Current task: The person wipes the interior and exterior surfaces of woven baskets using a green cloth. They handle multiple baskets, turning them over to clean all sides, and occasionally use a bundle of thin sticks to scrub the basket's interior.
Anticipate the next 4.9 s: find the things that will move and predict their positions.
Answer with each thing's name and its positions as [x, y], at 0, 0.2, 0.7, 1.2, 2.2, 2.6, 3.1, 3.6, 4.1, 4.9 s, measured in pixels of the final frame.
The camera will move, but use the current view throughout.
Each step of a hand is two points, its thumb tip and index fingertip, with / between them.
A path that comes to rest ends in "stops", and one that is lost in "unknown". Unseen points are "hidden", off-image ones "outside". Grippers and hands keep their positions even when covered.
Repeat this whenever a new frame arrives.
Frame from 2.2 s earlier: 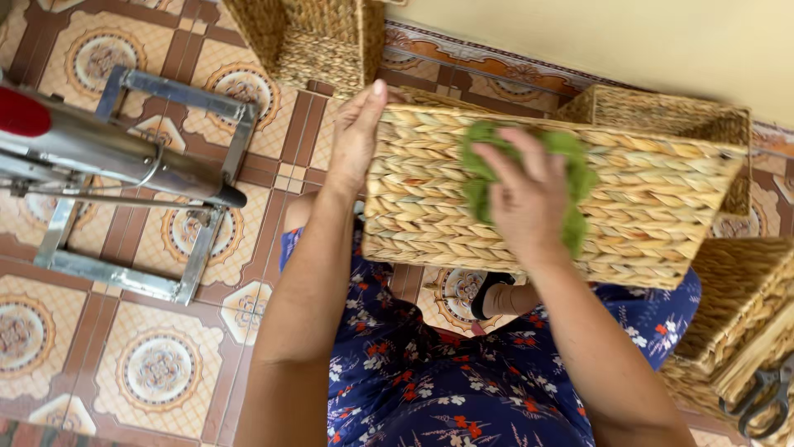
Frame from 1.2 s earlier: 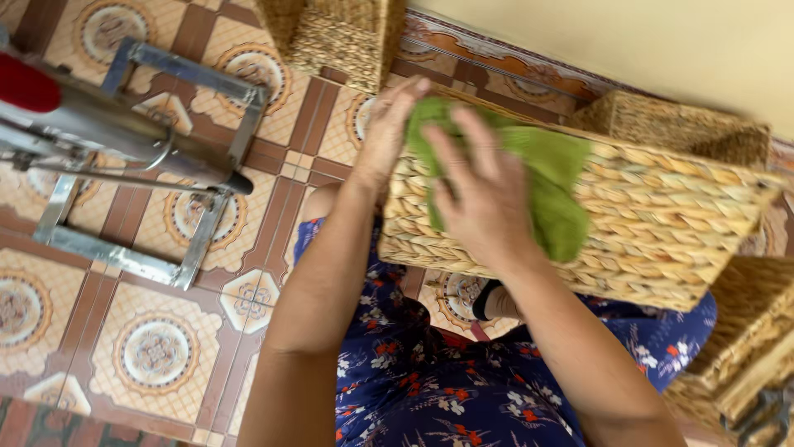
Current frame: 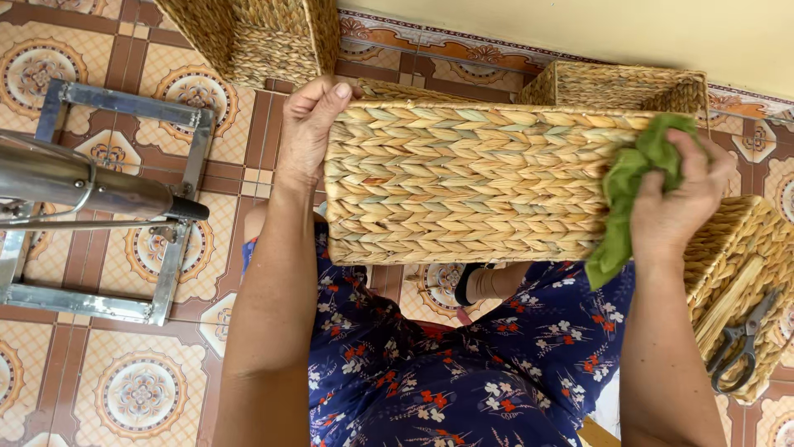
large rectangular woven basket: [496, 180] [498, 179] [503, 180] [499, 177] [507, 186] [508, 184] [502, 184] [508, 184] [513, 179] [512, 179]
green cloth: [639, 186] [588, 200] [470, 196] [492, 210] [584, 251] [563, 217] [653, 180] [647, 170] [524, 179] [548, 235]
right hand: [656, 177]/[654, 140] [603, 183]/[607, 163] [426, 209]/[417, 176] [474, 230]/[459, 204] [586, 260]/[571, 247] [508, 241]/[508, 211] [613, 187]/[618, 156] [638, 191]/[626, 162] [456, 180]/[438, 156] [501, 259]/[487, 235]

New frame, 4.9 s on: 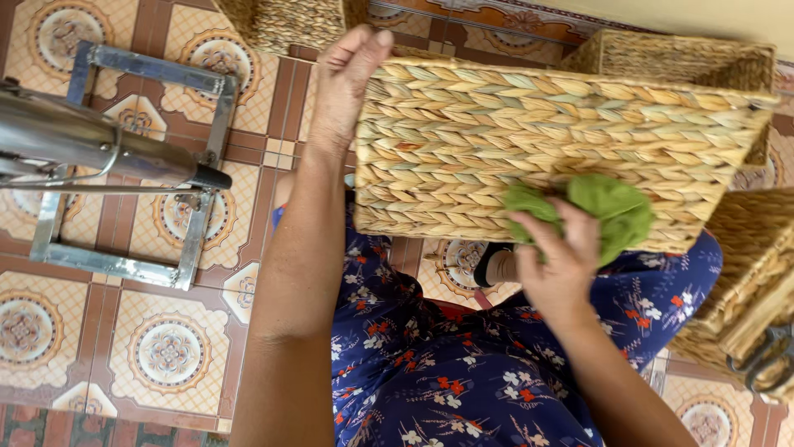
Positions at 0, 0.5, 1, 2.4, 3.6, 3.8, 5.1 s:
large rectangular woven basket: [550, 153] [545, 146] [534, 148] [532, 132] [534, 135] [536, 136] [498, 158]
green cloth: [586, 215] [618, 216] [702, 239] [740, 108] [521, 108] [621, 125] [619, 186]
left hand: [387, 39]/[377, 71] [372, 30]/[363, 64] [342, 29]/[362, 50] outside [393, 35]/[396, 41] [399, 33]/[400, 40] [366, 71]/[353, 65]
right hand: [530, 239]/[518, 213] [603, 228]/[595, 217] [725, 239]/[769, 220] [786, 46]/outside [501, 134]/[489, 115] [612, 136]/[605, 111] [638, 142]/[645, 140]

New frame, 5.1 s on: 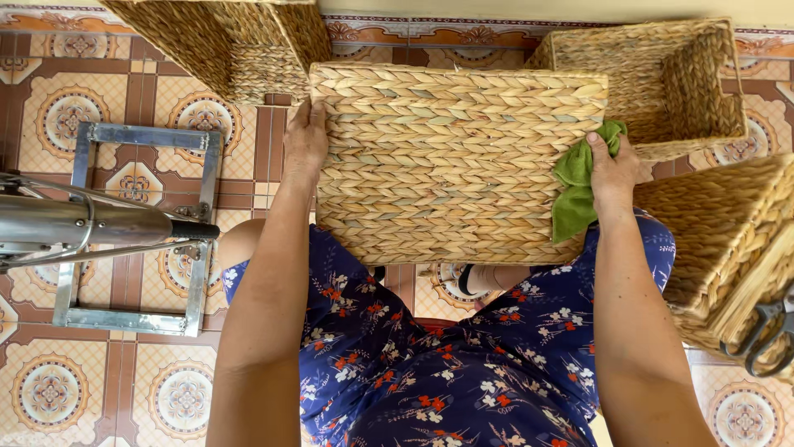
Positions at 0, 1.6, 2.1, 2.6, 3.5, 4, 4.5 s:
large rectangular woven basket: [457, 164] [452, 142] [452, 126] [463, 131] [461, 135] [451, 137] [450, 138]
green cloth: [581, 176] [533, 126] [399, 127] [449, 148] [386, 200] [546, 201] [554, 165]
left hand: [318, 100]/[308, 97] [317, 99]/[321, 99] [302, 90]/[320, 98] [326, 94]/[326, 85] [320, 99]/[324, 86] [329, 98]/[332, 86] [326, 101]/[329, 94]
right hand: [589, 132]/[598, 129] [527, 134]/[521, 112] [377, 159]/[351, 137] [426, 177]/[412, 147] [355, 232]/[336, 206] [540, 215]/[542, 189] [561, 173]/[565, 149]

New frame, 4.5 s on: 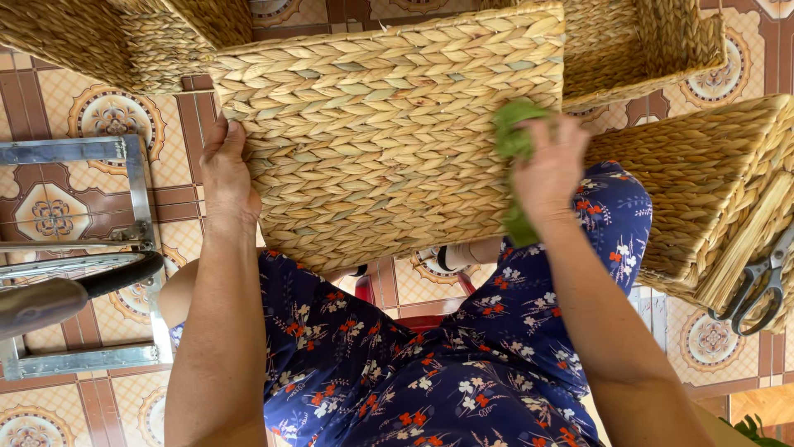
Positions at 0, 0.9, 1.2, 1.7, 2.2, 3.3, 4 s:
large rectangular woven basket: [397, 139] [393, 146] [391, 149] [383, 131] stops
green cloth: [521, 149] [502, 86] [484, 122] [444, 148] [420, 138] [421, 148] [465, 110]
left hand: [233, 121]/[236, 105] [234, 124]/[236, 105] [229, 120]/[213, 108] [408, 173]/[402, 134] [336, 125]/[350, 127] [367, 137]/[358, 108] [284, 95]/[292, 85]
right hand: [529, 157]/[531, 131] [510, 97]/[504, 74] [501, 107]/[503, 67] [458, 148]/[448, 117] [468, 106]/[474, 86] [431, 155]/[437, 121] [471, 101]/[483, 51]

